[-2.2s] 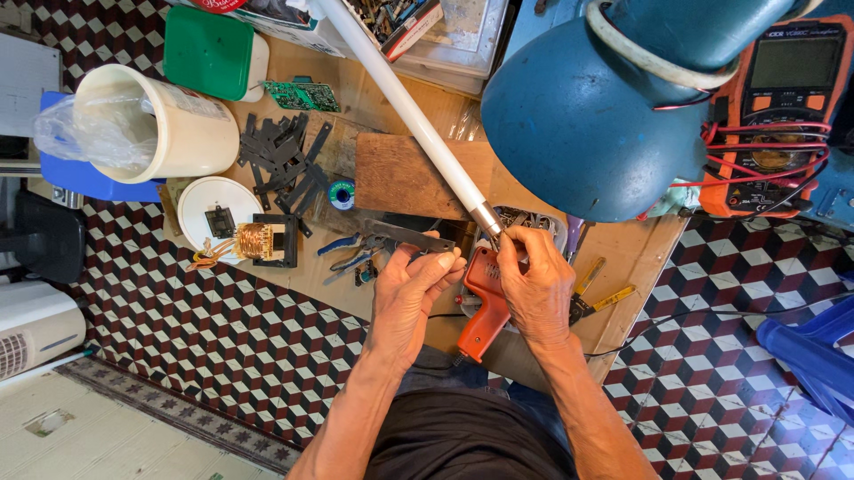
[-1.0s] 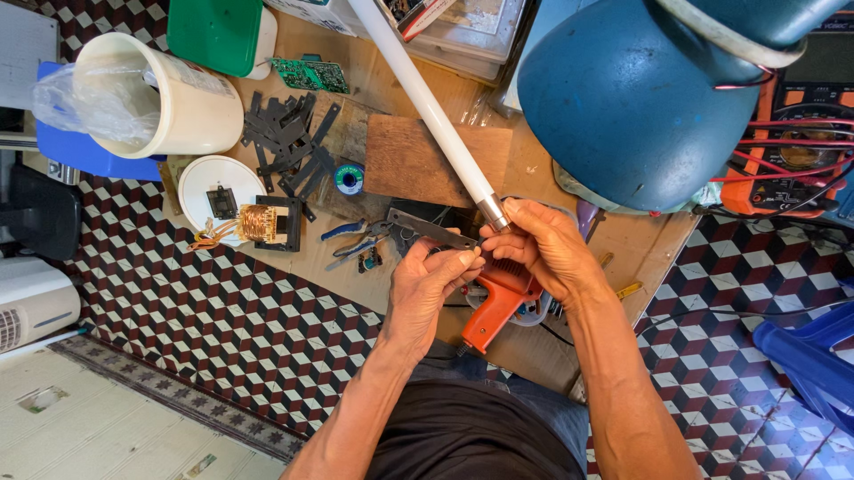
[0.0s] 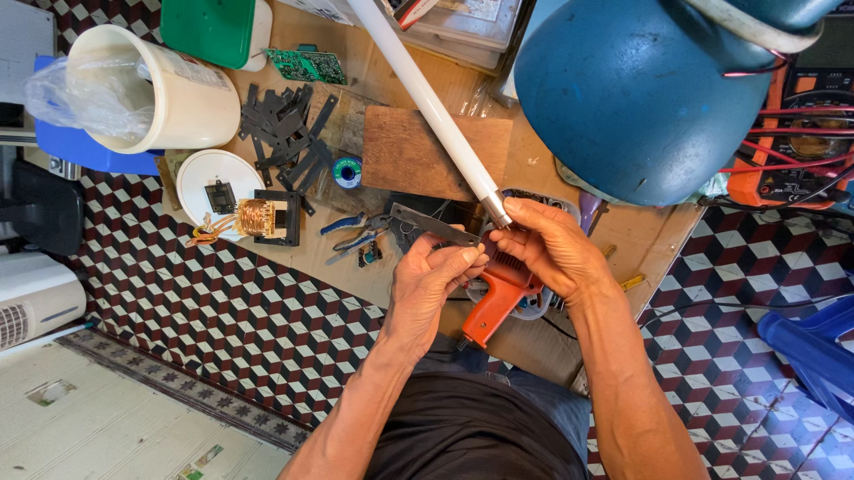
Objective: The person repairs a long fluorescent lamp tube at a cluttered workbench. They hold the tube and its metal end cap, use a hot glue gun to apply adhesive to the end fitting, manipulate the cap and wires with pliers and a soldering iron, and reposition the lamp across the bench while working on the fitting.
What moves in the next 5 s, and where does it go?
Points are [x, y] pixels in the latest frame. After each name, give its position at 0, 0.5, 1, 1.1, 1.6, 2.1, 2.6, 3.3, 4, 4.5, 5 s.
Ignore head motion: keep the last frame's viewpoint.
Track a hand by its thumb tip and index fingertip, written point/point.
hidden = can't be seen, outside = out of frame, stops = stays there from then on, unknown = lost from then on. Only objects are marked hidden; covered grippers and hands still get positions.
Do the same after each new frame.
long white lamp tube with metal end cap: [414, 80] [408, 78] [409, 78] [409, 78] [397, 62] [398, 60] [386, 41] [347, 35] outside [298, 8] [289, 16]
flat dark metal strip: [435, 225] [445, 226] [444, 220] [445, 222] [446, 216] [433, 210] [442, 222] [440, 240] [439, 227] [443, 240] [443, 245]
left hand: [467, 252]/[463, 234] [477, 252]/[472, 237] [482, 241]/[473, 226] [484, 238]/[474, 224] [479, 226]/[456, 214] [473, 219]/[468, 206] [477, 216]/[473, 212] [463, 213]/[462, 220] [450, 192]/[450, 199] [440, 206]/[437, 207] [435, 213]/[434, 213]
right hand: [517, 204]/[503, 206] [502, 208]/[498, 206] [499, 196]/[493, 199] [496, 193]/[491, 195] [476, 180]/[483, 176] [477, 174]/[481, 180] [470, 164]/[481, 170] [447, 168]/[447, 174] [423, 147]/[426, 153] [411, 168]/[415, 179] [405, 181]/[412, 188]

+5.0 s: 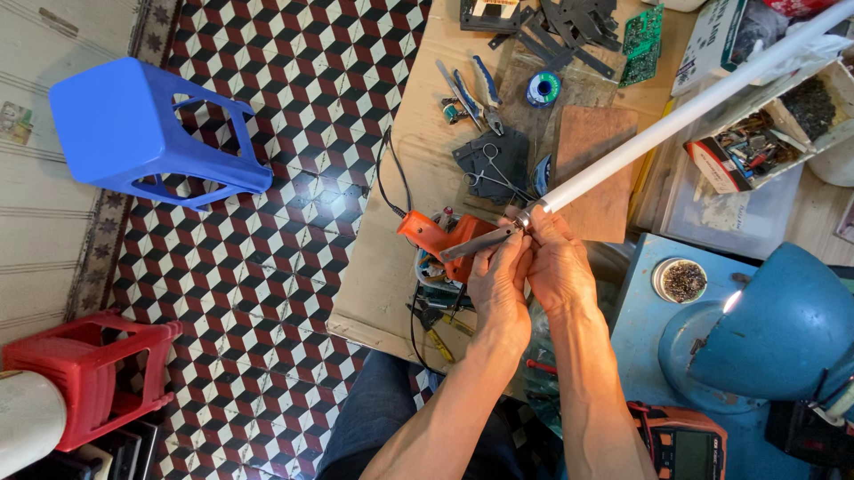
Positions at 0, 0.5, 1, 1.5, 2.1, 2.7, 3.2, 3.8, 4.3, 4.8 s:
long white lamp tube with metal end cap: [697, 108] [683, 114] [678, 115] [679, 114] [678, 112] [677, 113] [682, 118] [711, 150] stops
flat dark metal strip: [478, 243] [475, 243] [474, 243] [475, 246] [476, 244] [475, 245] [424, 265] [432, 308] [422, 319] [423, 326]
left hand: [511, 237]/[505, 232] [511, 232]/[501, 231] [509, 232]/[501, 228] [507, 233]/[500, 229] [506, 231]/[500, 227] [507, 231]/[500, 228] [466, 272]/[456, 270] [406, 328]/[406, 322] [422, 302]/[427, 297] [443, 269]/[436, 280]
right hand: [542, 211]/[531, 214] [538, 210]/[528, 211] [535, 211]/[525, 211] [534, 210]/[523, 211] [533, 209]/[522, 209] [534, 208]/[521, 207] [545, 217]/[531, 216] [563, 332]/[538, 315] [428, 411]/[420, 391] [411, 354]/[409, 336]

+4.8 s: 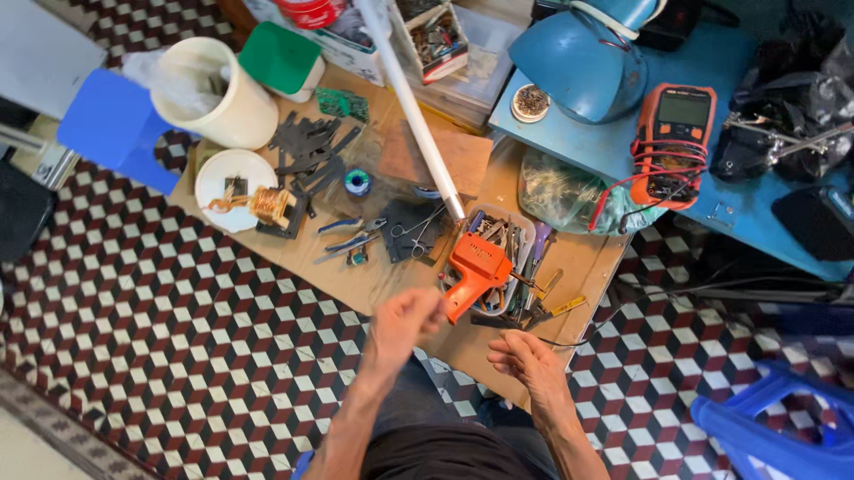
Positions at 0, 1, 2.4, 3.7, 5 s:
orange soldering gun: [475, 271] [491, 311] [493, 303] [495, 294] [495, 294]
left hand: [434, 291]/[445, 299] [462, 248]/[479, 239] [465, 263]/[483, 246] [474, 262]/[489, 245] [466, 255]/[483, 241]
right hand: [516, 337]/[502, 336] [491, 340]/[500, 342] [453, 327]/[477, 326] [415, 286]/[442, 287] [417, 292]/[423, 293]

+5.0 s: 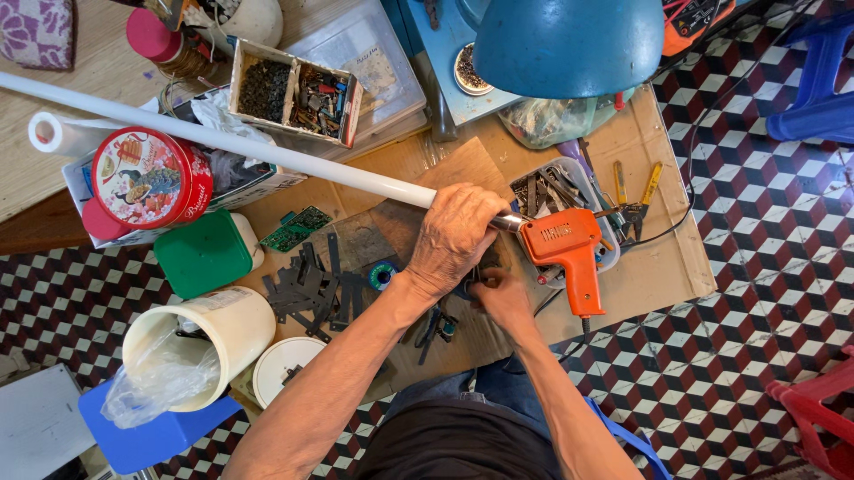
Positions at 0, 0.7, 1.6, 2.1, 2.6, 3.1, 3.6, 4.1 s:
long white lamp tube with metal end cap: [254, 147] [251, 139] [249, 135] [249, 134] [253, 130] [229, 124] [223, 123] [230, 138]
steel scissor-handled forceps: [475, 273] [524, 270] [521, 263] [519, 261] [533, 252] [553, 262] [554, 270] [524, 253]
left hand: [495, 230]/[502, 208] [499, 227]/[507, 195] [499, 219]/[506, 186] [501, 215]/[506, 182] [509, 202]/[510, 180] [511, 193]/[511, 174] [503, 203]/[507, 178] [484, 204]/[489, 188]
right hand: [475, 286]/[479, 280] [516, 308]/[510, 298] [514, 299]/[510, 290] [513, 295]/[509, 286] [528, 290]/[516, 286] [553, 295]/[537, 295] [554, 305]/[537, 306] [523, 286]/[513, 291]

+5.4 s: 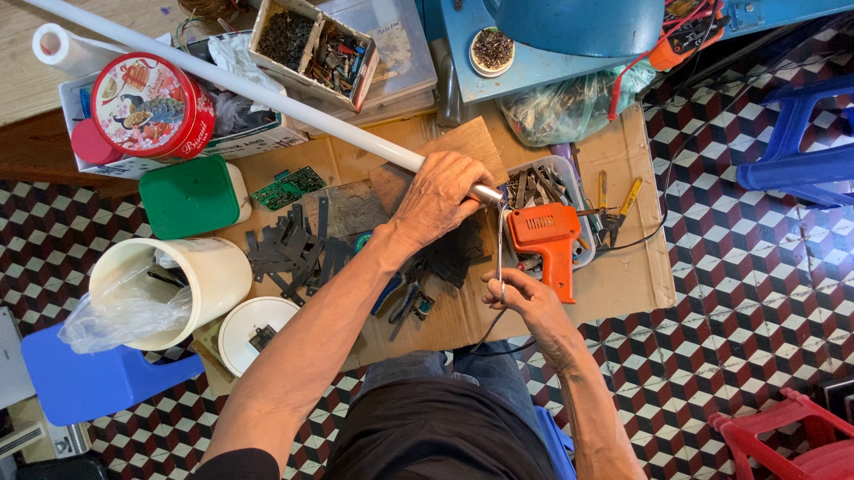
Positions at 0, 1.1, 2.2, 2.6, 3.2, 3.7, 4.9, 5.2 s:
left hand: [479, 202]/[486, 185] [477, 199]/[483, 183] [476, 203]/[482, 187] [476, 205]/[483, 189] [476, 204]/[484, 187] [475, 206]/[483, 190] [498, 256]/[503, 254] [496, 256]/[503, 250]

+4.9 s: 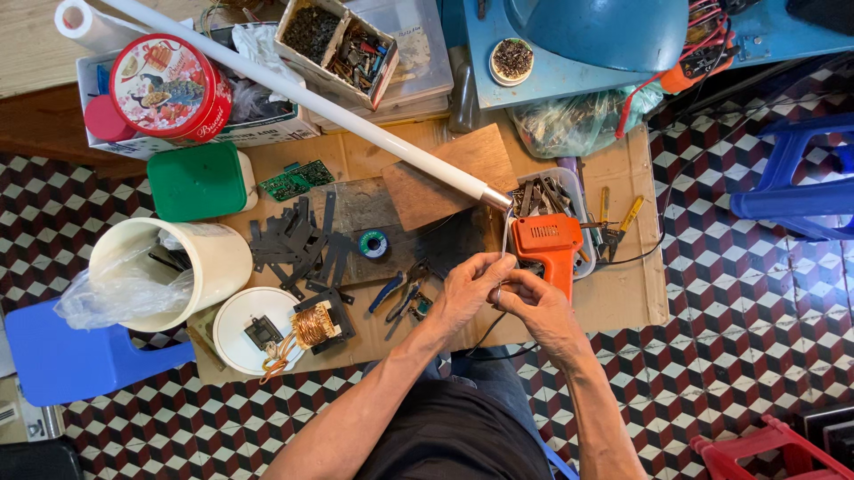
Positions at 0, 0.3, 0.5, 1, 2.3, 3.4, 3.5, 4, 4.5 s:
right hand: [499, 293]/[494, 277] [494, 294]/[489, 281] [495, 296]/[488, 280] [488, 294]/[483, 295] [488, 292]/[481, 287] [488, 296]/[482, 293] [487, 296]/[482, 295] [487, 297]/[483, 299] [501, 300]/[492, 285]

